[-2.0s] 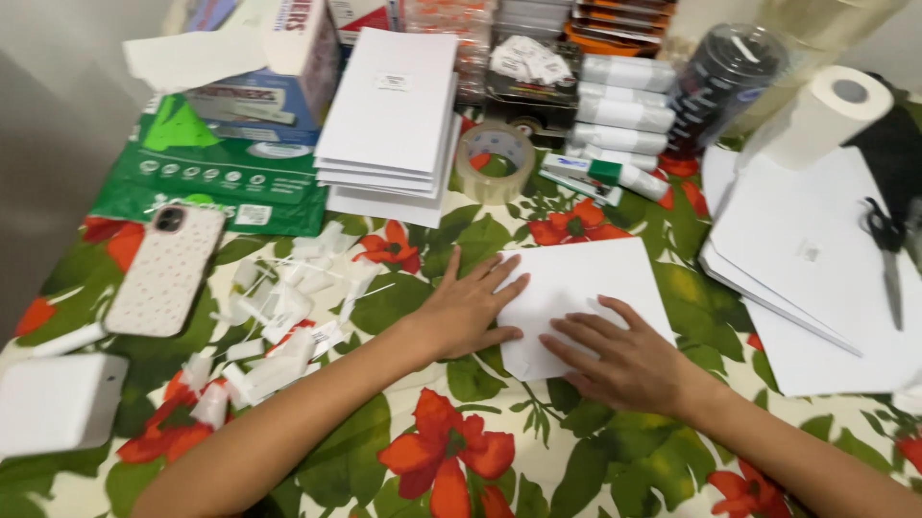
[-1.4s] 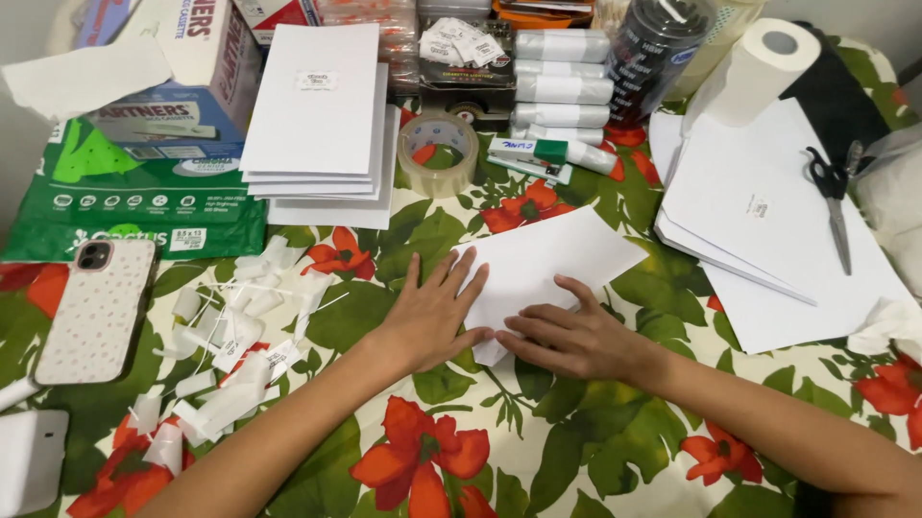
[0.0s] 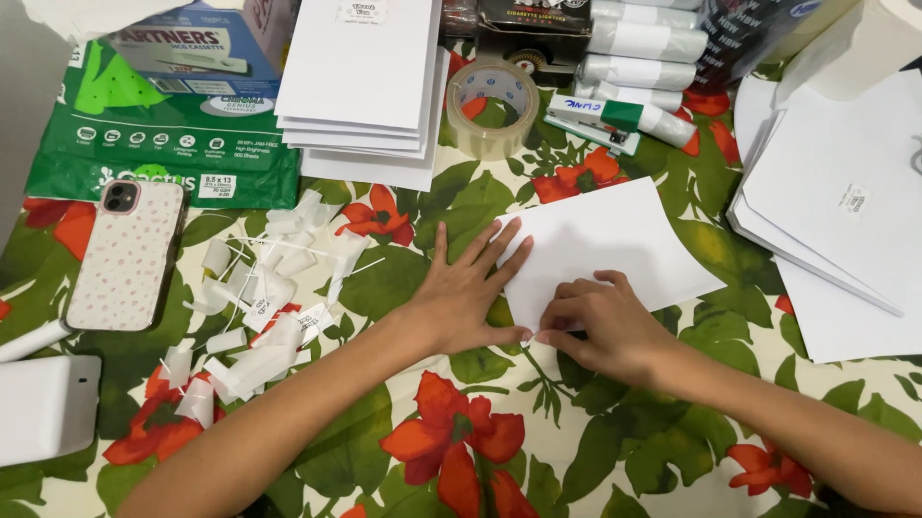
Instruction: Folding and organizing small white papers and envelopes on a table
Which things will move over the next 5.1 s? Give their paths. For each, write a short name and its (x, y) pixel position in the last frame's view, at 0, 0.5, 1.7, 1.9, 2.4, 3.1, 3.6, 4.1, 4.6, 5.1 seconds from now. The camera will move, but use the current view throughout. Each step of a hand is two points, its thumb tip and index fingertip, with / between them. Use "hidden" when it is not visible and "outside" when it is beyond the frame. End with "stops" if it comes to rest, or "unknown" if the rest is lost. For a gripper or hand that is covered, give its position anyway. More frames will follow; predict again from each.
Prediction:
left hand: (533, 338)/(531, 243) (510, 365)/(554, 311) (532, 423)/(545, 342) (551, 421)/(550, 334) (551, 420)/(559, 331) (553, 415)/(558, 329) (552, 416)/(557, 330) (551, 418)/(559, 330) (561, 422)/(557, 330) (559, 423)/(555, 333)
right hand: (545, 337)/(550, 338) (548, 334)/(553, 331) (595, 322)/(607, 317) (593, 323)/(609, 320) (593, 315)/(630, 295) (609, 310)/(638, 309) (563, 417)/(555, 317) (641, 373)/(641, 279) (546, 421)/(561, 314) (666, 343)/(728, 248)

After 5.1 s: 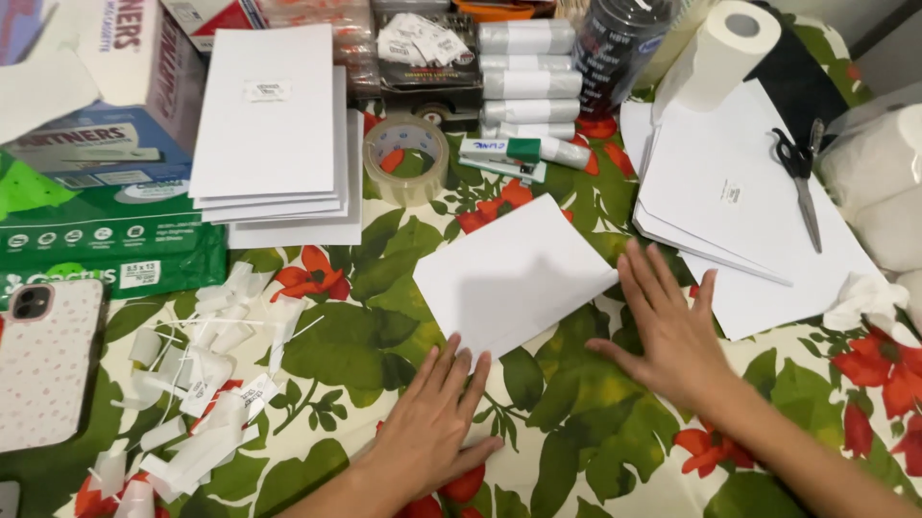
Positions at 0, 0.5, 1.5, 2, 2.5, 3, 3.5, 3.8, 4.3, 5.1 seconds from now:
white paper envelope with sticker: (514, 279) (472, 302) (473, 313) (477, 311) (477, 305) (474, 306) (475, 305) (478, 306) stops
left hand: (507, 440)/(489, 355) (532, 472)/(542, 388) (495, 383)/(503, 344) (492, 371)/(495, 358) (476, 351)/(473, 353) (439, 375)/(435, 373) (455, 382)/(448, 326) (552, 427)/(546, 342) (553, 427)/(566, 344) (537, 364)/(548, 357)
right hand: (588, 345)/(620, 250) (541, 393)/(533, 343) (572, 372)/(564, 355) (569, 360)/(564, 357) (563, 344)/(563, 343) (563, 341)/(564, 340) (563, 341)/(563, 333) (560, 342)/(576, 333) (570, 348)/(580, 347) (578, 364)/(579, 357)

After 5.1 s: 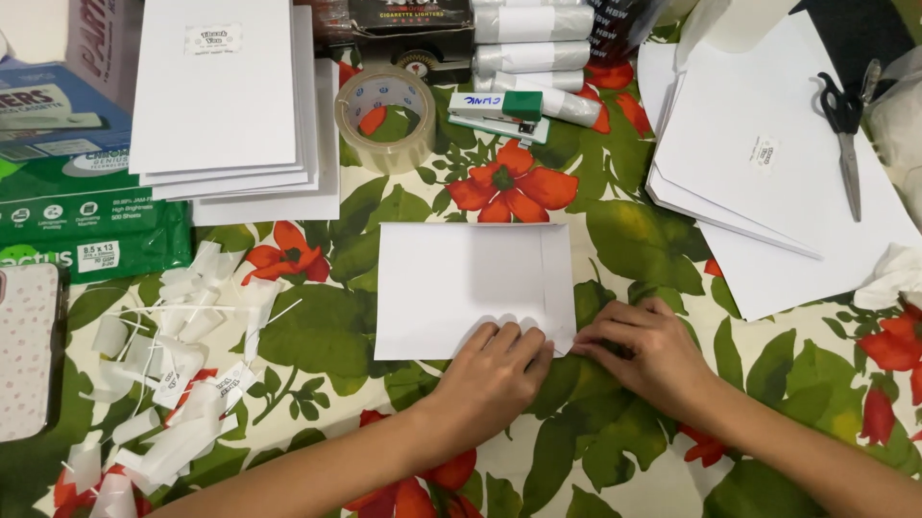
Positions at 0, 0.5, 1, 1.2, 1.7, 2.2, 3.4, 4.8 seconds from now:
left hand: (532, 351)/(544, 343) (545, 349)/(532, 352) (530, 342)/(530, 355) (549, 345)/(529, 348) (541, 322)/(536, 316) (549, 323)/(530, 325) (437, 335)/(437, 343) (471, 418)/(416, 336)
right hand: (577, 348)/(579, 341) (570, 351)/(578, 340) (571, 350)/(580, 345) (572, 349)/(581, 344) (585, 339)/(588, 332) (598, 382)/(577, 362) (585, 379)/(532, 338) (528, 410)/(520, 331)

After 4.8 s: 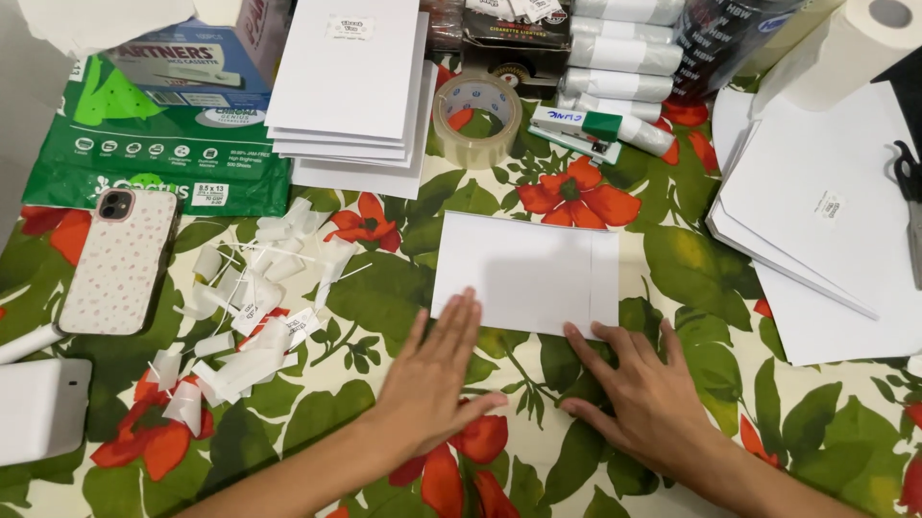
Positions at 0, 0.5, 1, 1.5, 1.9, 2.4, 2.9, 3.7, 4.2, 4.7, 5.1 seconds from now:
white paper envelope with sticker: (527, 275) (533, 278) (531, 279) (553, 266) (581, 158) (503, 156) (355, 7) (351, 41) (340, 36) stops
white paper envelope with sticker: (818, 201) (818, 201) (818, 201) (818, 201) (818, 201) (818, 201) (818, 201) (818, 201) (810, 210) (821, 199) (702, 304)
left hand: (511, 395)/(480, 306) (488, 372)/(474, 308) (490, 374)/(472, 307) (384, 314)/(307, 237) (451, 206)/(464, 174) (439, 165)/(428, 119) (293, 15)/outside (290, 45)/(255, 8) (552, 221)/(571, 187) (613, 274)/(632, 254) (555, 332)/(594, 288)
right hand: (563, 403)/(568, 326) (481, 402)/(486, 311) (570, 360)/(559, 314) (617, 311)/(595, 294) (648, 199)/(659, 100) (585, 198)/(554, 187) (402, 46)/(426, 21) (424, 77)/(445, 37) (730, 241)/(760, 183) (838, 243)/(829, 231) (689, 211)/(669, 204)

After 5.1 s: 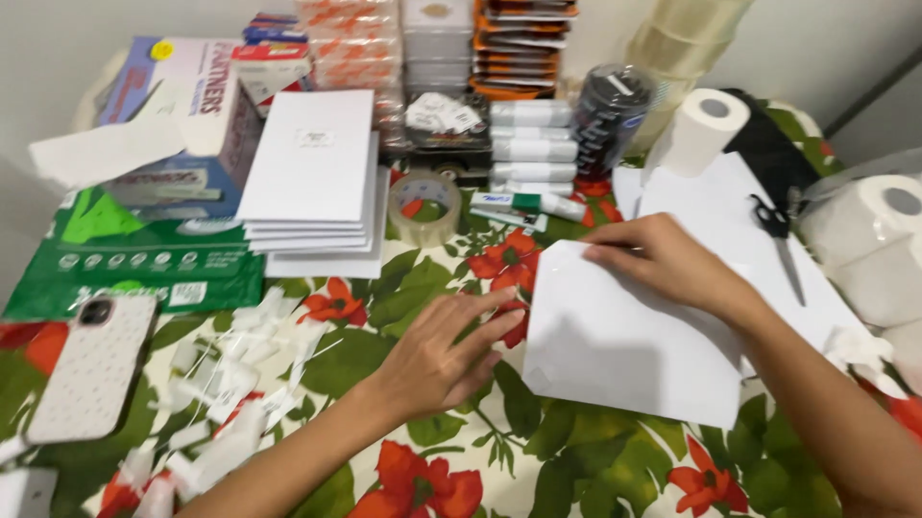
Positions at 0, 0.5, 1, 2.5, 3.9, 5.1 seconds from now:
white paper envelope with sticker: (634, 334) (525, 329) (515, 324) (523, 300) (539, 299) (550, 292)
left hand: (500, 355)/(524, 316) (463, 408)/(474, 361) (472, 385)/(472, 351) (471, 438)/(487, 375) (522, 447)/(524, 364) (521, 442)/(522, 366)
right hand: (589, 253)/(576, 250) (497, 292)/(485, 277) (480, 397)/(478, 377) (493, 375)/(503, 373) (530, 366)/(565, 358) (560, 434)/(555, 351)

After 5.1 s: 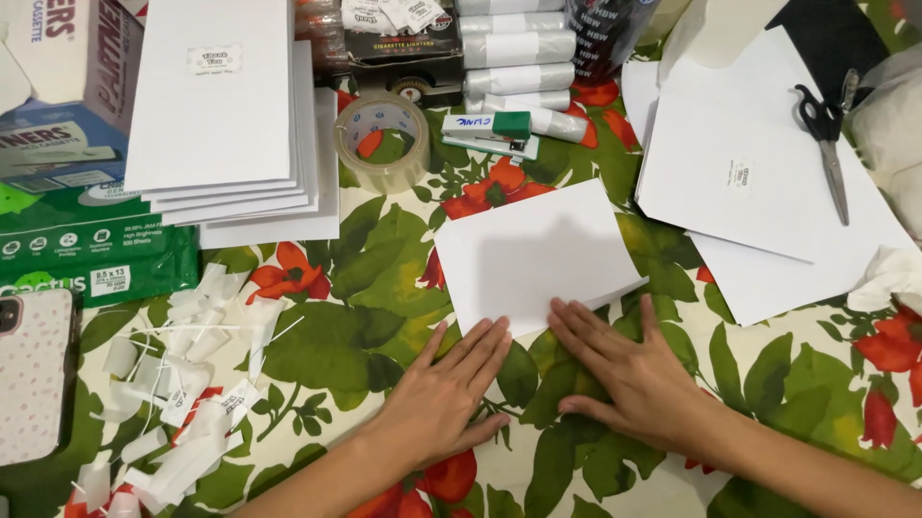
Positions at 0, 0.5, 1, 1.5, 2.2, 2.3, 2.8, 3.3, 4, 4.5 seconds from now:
white paper envelope with sticker: (537, 260) (530, 262) (511, 323) (501, 334) (480, 325) (474, 321) (475, 312) (475, 317) (469, 308) (467, 307)
left hand: (513, 419)/(510, 337) (519, 424)/(516, 340) (548, 511)/(601, 454) (429, 379)/(480, 328) (488, 402)/(479, 343) (487, 397)/(473, 341) (501, 389)/(495, 341) (551, 376)/(545, 368) (538, 344)/(531, 342) (530, 349)/(507, 346)
right hand: (556, 405)/(548, 316) (615, 350)/(613, 287) (595, 321)/(578, 313) (562, 295)/(539, 264) (559, 309)/(555, 297) (568, 382)/(563, 345) (567, 381)/(563, 365) (569, 367)/(569, 360) (582, 344)/(583, 330) (572, 394)/(546, 357)

